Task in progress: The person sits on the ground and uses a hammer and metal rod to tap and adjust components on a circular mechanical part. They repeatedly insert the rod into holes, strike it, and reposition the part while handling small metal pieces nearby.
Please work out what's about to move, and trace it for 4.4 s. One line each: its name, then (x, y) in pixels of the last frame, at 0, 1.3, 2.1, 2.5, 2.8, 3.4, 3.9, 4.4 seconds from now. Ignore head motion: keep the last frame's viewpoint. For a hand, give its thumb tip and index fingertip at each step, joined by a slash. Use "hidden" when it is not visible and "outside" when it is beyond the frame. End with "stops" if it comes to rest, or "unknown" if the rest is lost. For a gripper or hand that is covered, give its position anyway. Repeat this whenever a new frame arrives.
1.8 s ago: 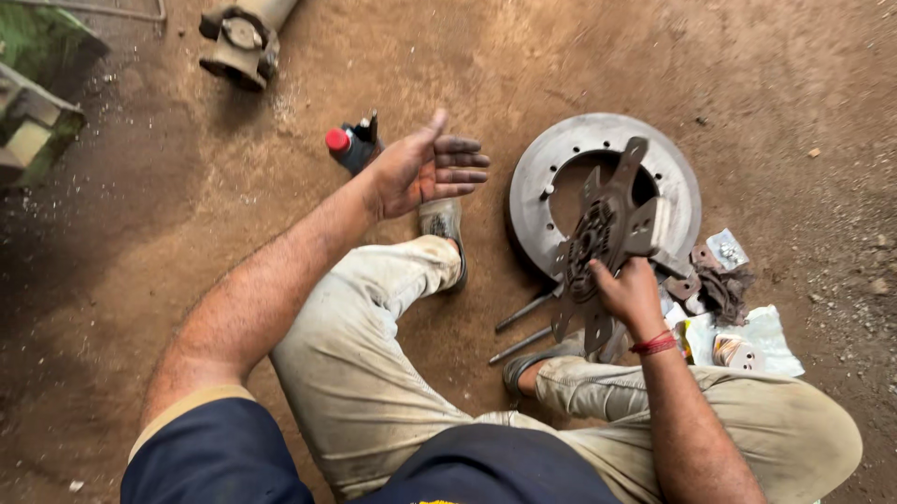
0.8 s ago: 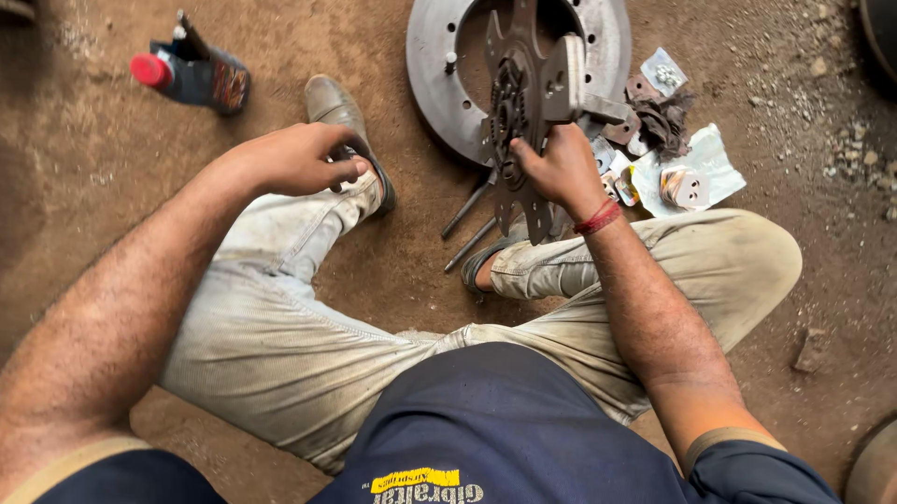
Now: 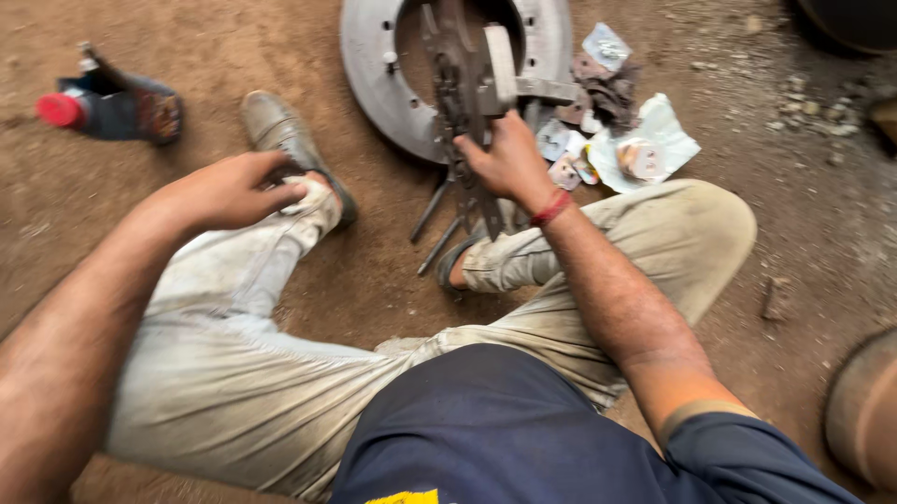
six-armed clutch disc: (460, 105) (451, 97) (466, 99) (449, 98) (453, 82) (407, 63) (423, 72) (390, 70)
left hand: (308, 189)/(295, 172) (449, 172)/(429, 144) (337, 134)/(401, 122) (412, 145)/(407, 116) (487, 142)/outside (430, 79)/outside (409, 91)/outside (338, 52)/(330, 28)
right hand: (459, 140)/(467, 126) (456, 113)/(473, 136) (471, 102)/(483, 97) (445, 117)/(454, 110) (438, 122)/(454, 92) (443, 112)/(444, 140) (435, 95)/(411, 119) (425, 103)/(417, 118)

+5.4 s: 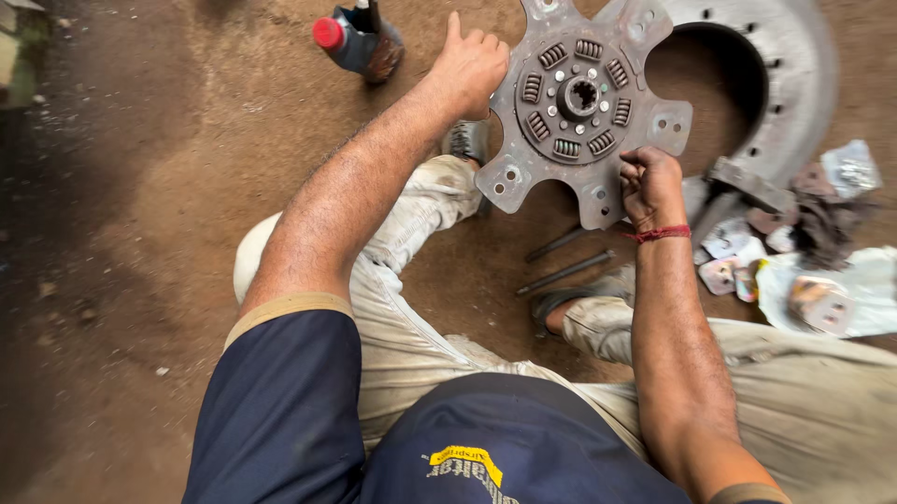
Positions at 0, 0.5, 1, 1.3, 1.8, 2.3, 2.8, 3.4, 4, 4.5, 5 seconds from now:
six-armed clutch disc: (579, 97) (552, 79) (529, 104) (530, 105) (531, 104) (537, 106) (532, 103) (535, 77) (534, 65) stops
dark dirty rag: (827, 224) (827, 224) (827, 224) (827, 224) (827, 224) (827, 224) (827, 224) (827, 224) (827, 224) (815, 188) (805, 171)
left hand: (478, 107)/(492, 57) (460, 107)/(473, 39) (454, 124)/(464, 71) (453, 118)/(465, 67) (452, 116)/(465, 64) (452, 111)/(466, 64) (461, 112)/(482, 50) (495, 87)/(492, 79) (517, 134)/(541, 118) (529, 172)/(532, 159) (778, 112)/(766, 79)
right hand: (628, 156)/(636, 159) (614, 140)/(622, 136) (581, 150)/(596, 149) (581, 152)/(592, 147) (584, 142)/(598, 145) (586, 142)/(600, 146) (591, 151)/(596, 141) (601, 124)/(600, 116) (842, 181)/(847, 177) (800, 225)/(813, 220) (886, 155)/(880, 139)

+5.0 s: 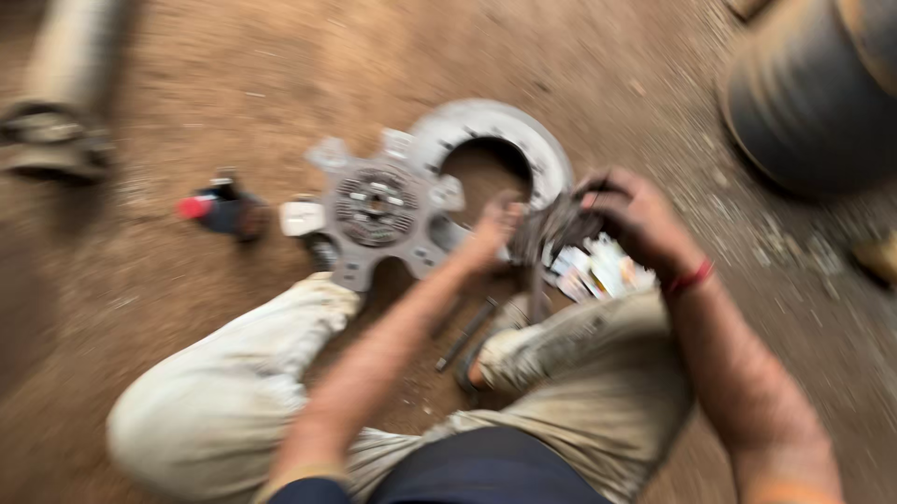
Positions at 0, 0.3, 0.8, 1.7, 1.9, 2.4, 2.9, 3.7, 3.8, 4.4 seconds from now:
dark dirty rag: (556, 227) (501, 272) (501, 292) (478, 266) (480, 266) (494, 261) (495, 281) (477, 264) (476, 274) (473, 261)
left hand: (527, 198)/(518, 180) (491, 242)/(520, 244) (491, 236)/(515, 242) (467, 237)/(484, 236) (476, 236)/(493, 234) (462, 257)/(492, 247) (479, 269)/(490, 248) (456, 258)/(478, 262) (460, 257)/(476, 268) (455, 259)/(472, 253)
right hand: (590, 202)/(584, 195) (496, 270)/(500, 256) (484, 270)/(478, 216) (482, 308)/(476, 274) (455, 321)/(457, 256) (483, 269)/(482, 275) (492, 271)/(480, 295) (481, 296)/(479, 281) (479, 303)/(480, 294) (470, 284)/(484, 262)

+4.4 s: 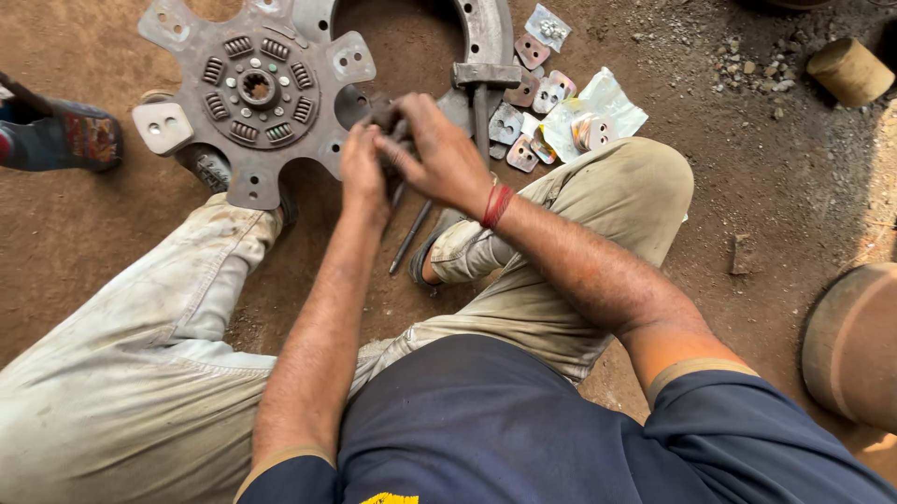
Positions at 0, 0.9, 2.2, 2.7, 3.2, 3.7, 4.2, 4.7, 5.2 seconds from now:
dark dirty rag: (383, 123) (534, 90) (538, 129) stops
pale two-hole clutch pad: hidden hidden (591, 147) (591, 145) (505, 108) (338, 50) (357, 47) stops
copper clutch pad with yellow sticker: hidden hidden hidden hidden (500, 108) (443, 190) (437, 177) stops
left hand: (360, 125)/(381, 116) (426, 156)/(430, 154) (440, 185)/(440, 188) (450, 187)/(449, 190) (452, 101)/(482, 109) (417, 165)/(447, 172) (415, 147)/(447, 155) (415, 146)/(448, 160) (420, 148)/(452, 165)
right hand: (380, 148)/(393, 117) (541, 112)/(554, 107) (585, 72)/(591, 70) (579, 159)/(607, 127) (520, 132)/(505, 80) (358, 75)/(313, 28) (558, 41)/(553, 32) (576, 78)/(578, 73) (546, 67)/(560, 56)

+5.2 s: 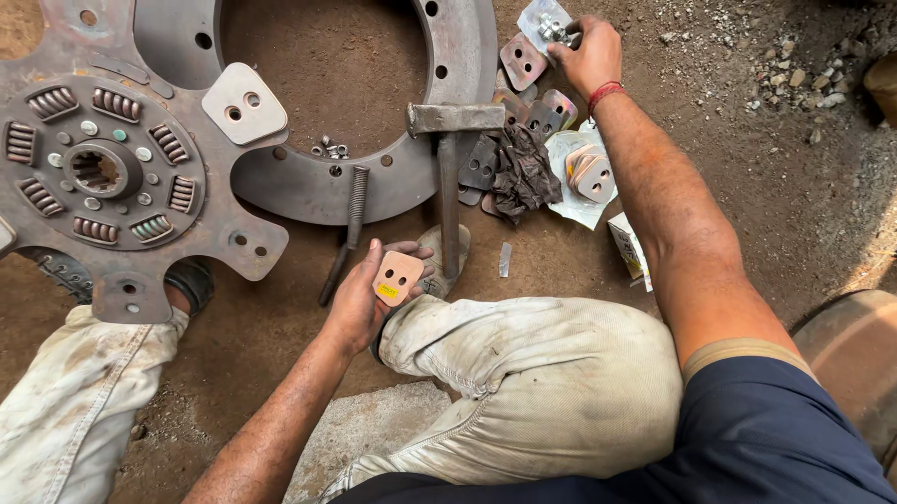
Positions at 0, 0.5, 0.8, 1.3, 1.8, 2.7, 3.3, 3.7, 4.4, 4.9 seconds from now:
copper clutch pad with yellow sticker: (397, 277) (403, 280) (403, 281) (401, 278) (390, 284) (337, 473) (347, 405) (372, 379) (342, 377) (371, 163)
small silver rivet: hidden hidden hidden hidden (590, 60) hidden hidden hidden (357, 368) (385, 164)
left hand: (371, 239)/(416, 247) (379, 245)/(418, 251) (381, 246)/(418, 252) (375, 242)/(417, 244) (355, 254)/(398, 234) (216, 485)/(315, 431) (247, 488)/(338, 414) (308, 372)/(371, 315) (279, 408)/(334, 329) (319, 247)/(284, 186)
right hand: (552, 48)/(573, 31) (552, 42)/(556, 28) (556, 44)/(561, 29) (561, 40)/(568, 33) (605, 43)/(593, 48) (401, 404)/(369, 375) (414, 373)/(395, 346) (400, 410)/(368, 385) (404, 373)/(378, 369) (417, 169)/(396, 163)

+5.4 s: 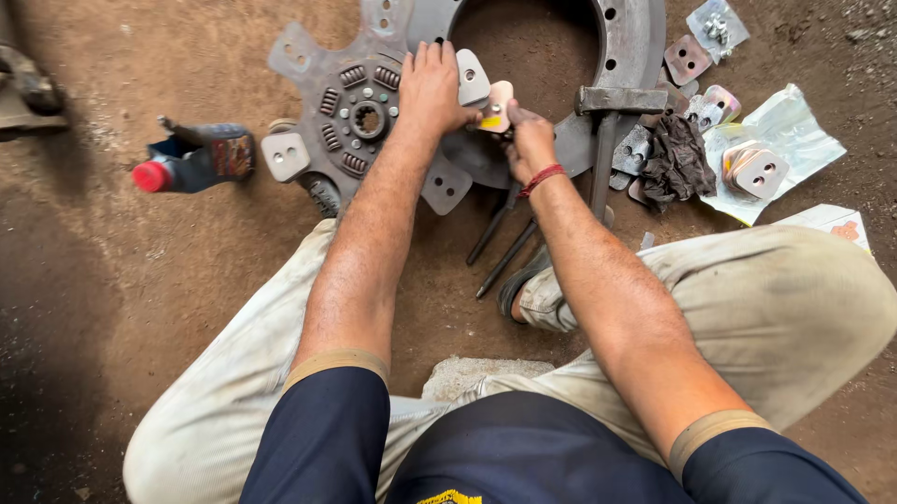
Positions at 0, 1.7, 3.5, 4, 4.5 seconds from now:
pale two-hole clutch pad: (471, 76) (479, 104) (478, 113) (473, 109) (466, 107)
copper clutch pad with yellow sticker: (495, 108) (490, 120) hidden hidden (480, 127)
left hand: (475, 115)/(446, 40) (482, 92)/(468, 89) (467, 138)/(457, 98) (463, 136)/(456, 101) (454, 145)/(455, 111)
right hand: (514, 98)/(500, 102) (506, 96)/(492, 101) (506, 95)/(490, 104) (498, 90)/(489, 101) (491, 90)/(479, 101)

